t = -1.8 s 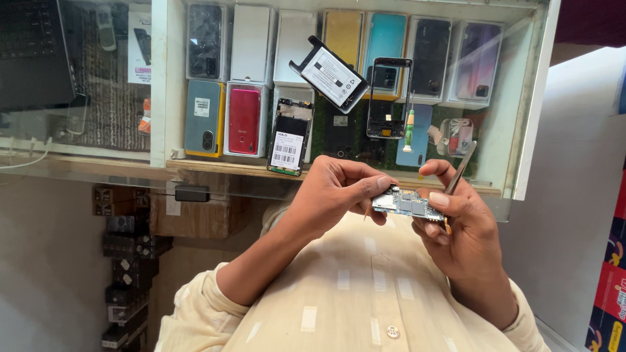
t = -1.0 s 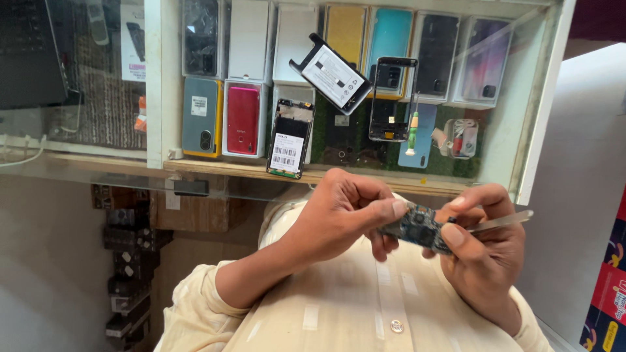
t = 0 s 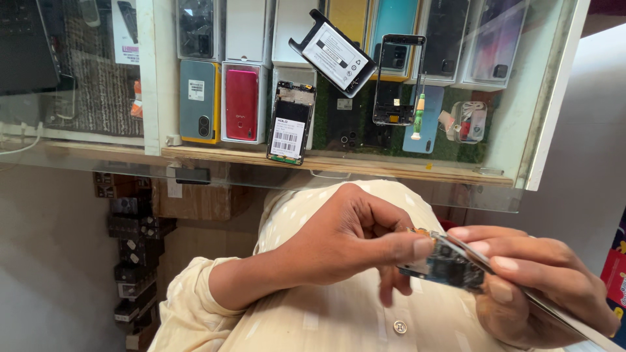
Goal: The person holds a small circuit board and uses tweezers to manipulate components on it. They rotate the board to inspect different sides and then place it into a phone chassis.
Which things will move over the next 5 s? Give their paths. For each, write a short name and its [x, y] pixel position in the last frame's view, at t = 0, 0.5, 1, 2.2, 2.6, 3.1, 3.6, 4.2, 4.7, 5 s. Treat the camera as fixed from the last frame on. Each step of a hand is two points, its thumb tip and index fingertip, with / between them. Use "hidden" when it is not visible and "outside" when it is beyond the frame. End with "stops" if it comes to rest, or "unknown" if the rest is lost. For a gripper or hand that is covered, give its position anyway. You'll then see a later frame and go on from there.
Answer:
small blue circuit board: [443, 263] [437, 254] [426, 252] [422, 249] [431, 246] stops
metal tweezers: [533, 296] [533, 302] [519, 293] [513, 295] [529, 283] [549, 311] [545, 297] [532, 295] [535, 296] [538, 299]
left hand: [424, 246]/[411, 272] [417, 240]/[420, 251] [402, 218]/[411, 244] [398, 212]/[403, 247] [399, 203]/[406, 244] [410, 200]/[418, 237] stops
right hand: [504, 268]/[510, 257] [494, 265]/[497, 246] [479, 255]/[483, 241] [468, 253]/[476, 243] [494, 242]/[490, 236] [496, 251]/[504, 244] [488, 239]/[492, 230] [479, 244]/[482, 233] [482, 242]/[487, 232] [483, 237]/[486, 230]

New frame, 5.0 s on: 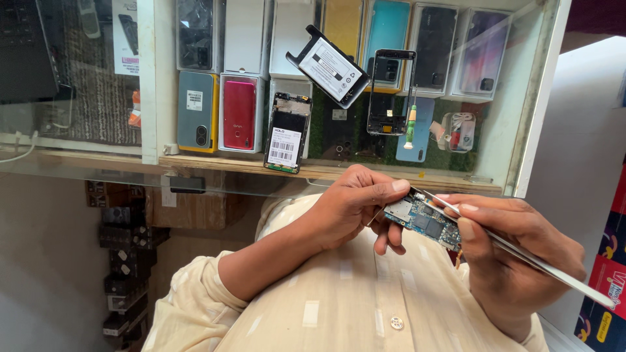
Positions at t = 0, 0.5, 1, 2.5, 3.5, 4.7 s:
small blue circuit board: [423, 221] [415, 199] [378, 171] [374, 145] [378, 159] [372, 151]
metal tweezers: [512, 248] [515, 176] [465, 136] [454, 149] stops
left hand: [399, 181]/[407, 217] [390, 185]/[396, 202] [359, 165]/[363, 180] [355, 141]/[360, 155] [359, 154]/[365, 166] [309, 150]/[269, 113]
right hand: [466, 209]/[469, 205] [511, 168]/[502, 169] [453, 146]/[464, 159] [445, 225]/[465, 206] [376, 165]/[378, 151] [387, 153]/[399, 155]

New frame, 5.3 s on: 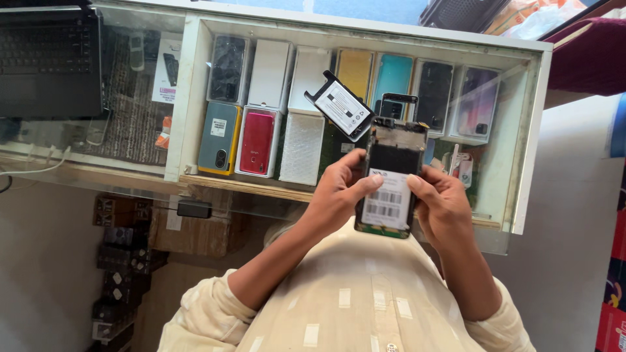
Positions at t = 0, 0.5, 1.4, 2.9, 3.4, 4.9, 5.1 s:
black phone chassis with barcode label: [390, 178] [409, 204] [387, 197] [378, 206] [379, 203] [327, 179] [364, 194]
left hand: [383, 177]/[385, 164] [394, 200]/[406, 182] [381, 197]/[387, 183] [375, 204]/[379, 191] [375, 202]/[378, 194] [318, 179]/[325, 165] [353, 195]/[360, 183]
right hand: [414, 178]/[402, 170] [440, 204]/[423, 192] [413, 167]/[429, 145] [392, 153]/[402, 147] [401, 154]/[404, 145] [412, 141]/[414, 138] [422, 160]/[414, 146]

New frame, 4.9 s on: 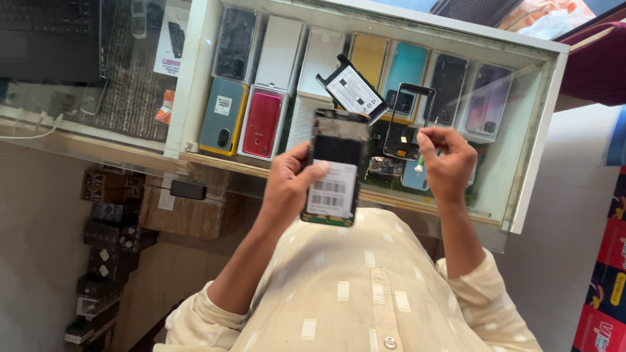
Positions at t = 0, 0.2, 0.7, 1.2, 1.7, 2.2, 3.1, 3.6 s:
metal tweezers: [469, 169] [469, 169] [469, 169] [469, 169] [469, 169] [469, 169] [469, 169] [486, 175]
black phone chassis with barcode label: [335, 167] [373, 185] [396, 205] [391, 201] [373, 177] [376, 178] [330, 160] [331, 149]
left hand: [325, 166]/[333, 152] [361, 185]/[369, 173] [390, 201]/[399, 184] [383, 193]/[393, 182] [361, 176]/[369, 162] [366, 179]/[375, 164] [327, 153]/[322, 139] [337, 148]/[314, 121]
right hand: [421, 134]/[423, 131] [433, 153]/[426, 138] [456, 167]/[445, 145] [444, 162]/[433, 146] [425, 170]/[417, 173] [400, 183]/[401, 177] [415, 177]/[415, 186] [438, 182]/[445, 183]

